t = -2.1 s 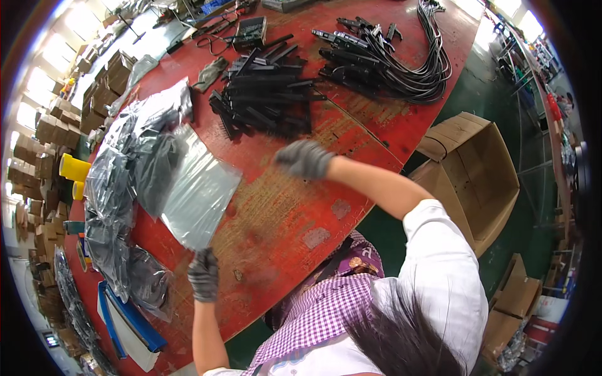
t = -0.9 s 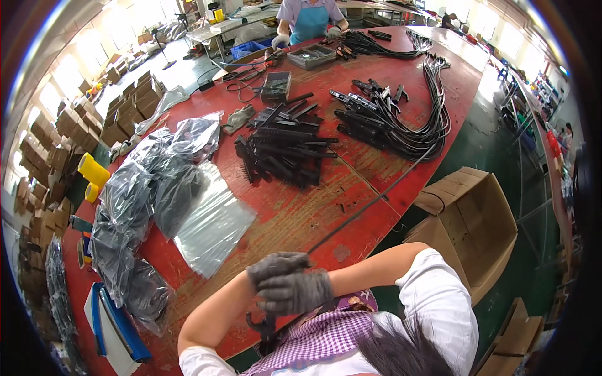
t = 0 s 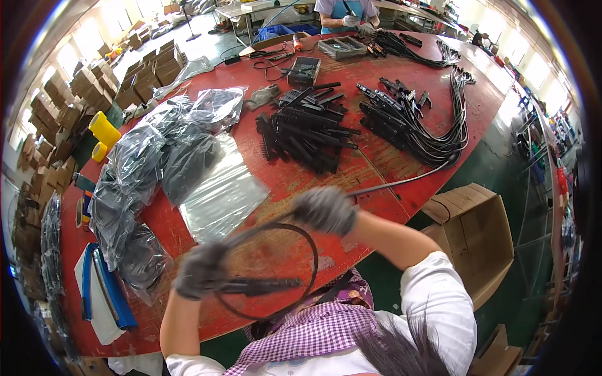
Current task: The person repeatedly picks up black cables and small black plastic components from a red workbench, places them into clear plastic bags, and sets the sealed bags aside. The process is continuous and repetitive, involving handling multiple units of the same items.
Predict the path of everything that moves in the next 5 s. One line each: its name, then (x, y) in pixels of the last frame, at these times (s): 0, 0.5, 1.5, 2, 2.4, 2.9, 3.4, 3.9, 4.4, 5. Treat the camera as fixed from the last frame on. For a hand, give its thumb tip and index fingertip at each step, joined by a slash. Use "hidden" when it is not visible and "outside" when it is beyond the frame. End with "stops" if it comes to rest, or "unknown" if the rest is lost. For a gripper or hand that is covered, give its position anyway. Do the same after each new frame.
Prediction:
black cable with electrode holder: (268, 249) (224, 261) (262, 263) (269, 272) (268, 273) (269, 274) stops
black hammer-shaped wire brush: hidden hidden hidden hidden (303, 136) (287, 179) (268, 273) stops
left hand: (198, 243)/(210, 248) (188, 232)/(199, 228) (238, 268)/(209, 262) (263, 276)/(239, 261) (264, 278)/(239, 264) (264, 278)/(239, 263) (266, 282)/(241, 268) (263, 287)/(241, 269) (225, 220)/(217, 208) (200, 216)/(199, 215)
right hand: (294, 215)/(302, 209) (248, 247)/(261, 230) (288, 240)/(280, 225) (288, 245)/(284, 232) (302, 151)/(312, 145) (297, 194)/(303, 200) (284, 289)/(300, 282) (223, 214)/(226, 209) (233, 217)/(234, 207) (229, 199)/(235, 196)

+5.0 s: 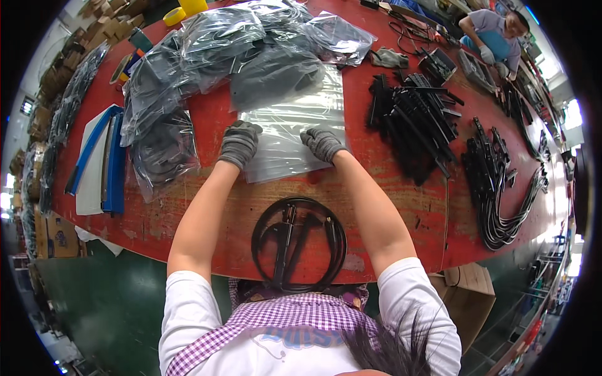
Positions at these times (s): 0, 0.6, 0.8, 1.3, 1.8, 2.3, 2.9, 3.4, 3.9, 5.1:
black cable with electrode holder: (295, 244) (295, 244) (295, 244) (295, 244) (295, 244) (295, 244) (291, 248) (305, 245) (346, 31) (346, 31)
black hammer-shaped wire brush: (300, 244) (300, 244) (300, 244) (300, 244) (300, 244) (300, 244) (297, 248) (336, 271) (378, 24) hidden
clear plastic bag: (291, 130) (293, 127) (292, 127) (295, 128) (295, 130) (300, 213) (293, 239) (307, 225) (345, 30) (345, 30)
left hand: (257, 135)/(256, 133) (272, 128)/(277, 120) (272, 127)/(277, 123) (270, 136)/(271, 129) (255, 177)/(254, 172) (246, 254)/(248, 245) (251, 292)/(249, 286) (219, 207)/(227, 201) (273, 97)/(267, 95) (273, 212)/(275, 205)
right hand: (301, 136)/(307, 136) (304, 135)/(300, 128) (305, 134)/(303, 124) (341, 128)/(343, 126) (339, 186)/(338, 169) (326, 280)/(317, 263) (332, 294)/(321, 285) (414, 212)/(398, 191) (396, 137)/(397, 130) (448, 204)/(455, 200)

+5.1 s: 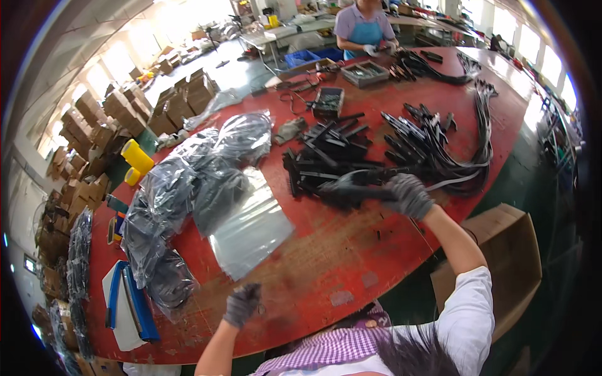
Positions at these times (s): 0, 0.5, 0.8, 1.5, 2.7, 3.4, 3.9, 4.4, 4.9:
black cable with electrode holder: (395, 192) (333, 267) (279, 240) (265, 287) (295, 280) (295, 295) (291, 302) stops
black cable with electrode holder: (390, 173) (420, 192) stops
black hammer-shaped wire brush: hidden hidden hidden hidden hidden hidden hidden (299, 224) (288, 302)
left hand: (259, 290)/(259, 285) (295, 277)/(301, 280) (160, 276)/(165, 279) (206, 241)/(205, 263) (323, 315)/(312, 310) (282, 295)/(256, 281) (280, 306)/(259, 294) (284, 308)/(254, 294) (288, 314)/(259, 300)
right hand: (384, 205)/(389, 196) (291, 296)/(280, 282) (401, 226)/(407, 224) (352, 213)/(357, 205) (310, 245)/(305, 260) (312, 272)/(307, 257) (311, 228)/(309, 219) (297, 229)/(294, 223) (303, 327)/(301, 315)

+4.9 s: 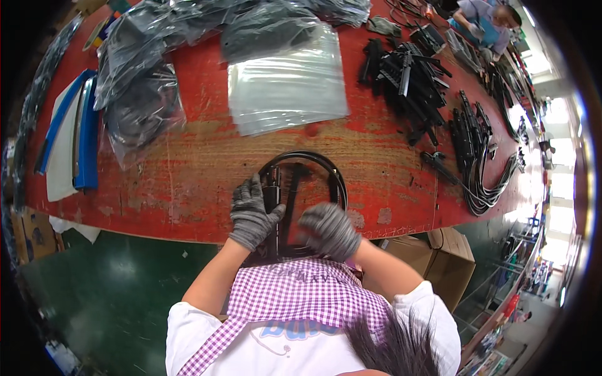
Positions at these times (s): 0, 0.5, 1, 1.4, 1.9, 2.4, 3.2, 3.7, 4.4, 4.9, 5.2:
black cable with electrode holder: (297, 202) (293, 206) (293, 206) (293, 206) (293, 206) (293, 206) (288, 208) (303, 111) outside stops
black cable with electrode holder: (447, 174) (447, 174) (447, 174) (447, 174) (447, 174) (447, 174) (447, 174) (445, 175) (442, 177) (417, 194) (380, 107)
black hammer-shaped wire brush: (293, 196) (293, 201) (293, 201) (293, 201) (293, 201) (293, 201) (292, 211) (359, 144) hidden hidden hidden
clear plastic bag: (287, 85) (286, 85) (280, 83) (283, 98) (289, 94) (303, 136) (285, 203) (301, 97) outside stops
left hand: (281, 208)/(253, 175) (249, 198)/(237, 180) (254, 121)/(255, 120) (246, 112)/(239, 111) (266, 120)/(266, 113) (256, 161)/(258, 147) (260, 273)/(262, 263) (261, 18)/(263, 18) (276, 138)/(280, 138) (391, 203)/(383, 208) (151, 64)/(143, 87)
right hand: (302, 237)/(305, 221) (287, 98)/(292, 93) (284, 78)/(288, 79) (306, 77)/(310, 80) (311, 125)/(311, 109) (342, 182)/(337, 162) (340, 255)/(331, 246) (432, 73)/(423, 64) (441, 170)/(440, 168) (367, 218)/(377, 203) (448, 198)/(450, 199)

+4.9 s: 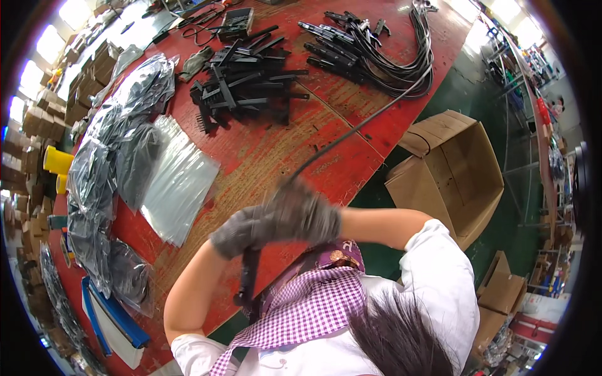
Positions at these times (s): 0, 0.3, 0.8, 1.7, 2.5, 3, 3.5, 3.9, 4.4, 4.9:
black cable with electrode holder: (296, 176) (187, 172) (177, 272) (167, 303) (163, 247) (234, 247) (237, 241) (246, 243) (243, 252) (244, 254)
black hammer-shaped wire brush: hidden hidden hidden hidden hidden hidden hidden hidden (230, 81) (248, 241)
left hand: (269, 215)/(277, 218) (99, 267)/(106, 281) (153, 252)/(163, 257) (111, 261)/(124, 252) (147, 235)/(149, 223) (270, 263)/(256, 261) (222, 246)/(190, 248) (242, 244)/(210, 233) (238, 255)/(211, 248) (239, 256)/(213, 249)
right hand: (277, 234)/(268, 220) (361, 125)/(365, 122) (188, 208)/(193, 188) (210, 283)/(196, 279) (173, 170)/(187, 172) (260, 207)/(259, 185) (249, 206)/(239, 194) (255, 213)/(243, 202) (232, 95)/(245, 79) (267, 257)/(276, 245)

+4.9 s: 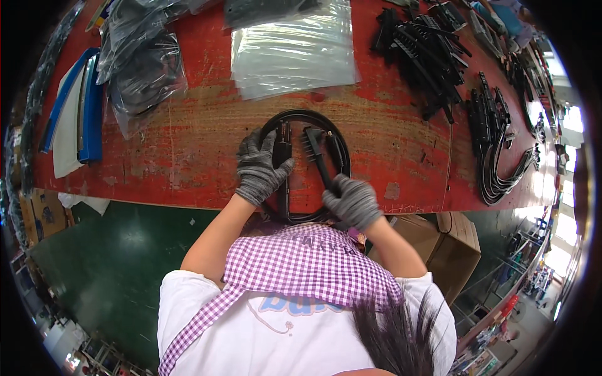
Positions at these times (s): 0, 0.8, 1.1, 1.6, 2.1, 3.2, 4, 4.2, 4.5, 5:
black cable with electrode holder: (300, 166) (293, 172) (293, 172) (293, 172) (293, 172) (293, 172) (293, 172) (286, 175) (322, 130) outside
black hammer-shaped wire brush: (320, 162) (302, 171) (302, 171) (302, 171) (302, 171) (302, 171) (302, 171) (297, 175) (331, 146) hidden
clear plastic bag: (293, 52) (294, 47) (293, 47) (294, 41) (295, 46) (293, 55) (288, 169) (286, 168) (327, 113) outside
left hand: (288, 162)/(271, 132) (247, 144)/(246, 133) (250, 123)/(249, 115) (291, 67)/(283, 57) (278, 74)/(269, 69) (266, 79)/(272, 74) (250, 223)/(250, 210) (242, 234)/(248, 223) (201, 39)/(214, 32) outside
right hand: (325, 191)/(338, 188) (305, 67)/(310, 64) (302, 76)/(307, 70) (306, 55)/(313, 53) (308, 85)/(316, 73) (330, 87)/(326, 78) (334, 230)/(321, 217) (354, 222)/(340, 211) (453, 77)/(437, 57) (408, 27)/(410, 11)

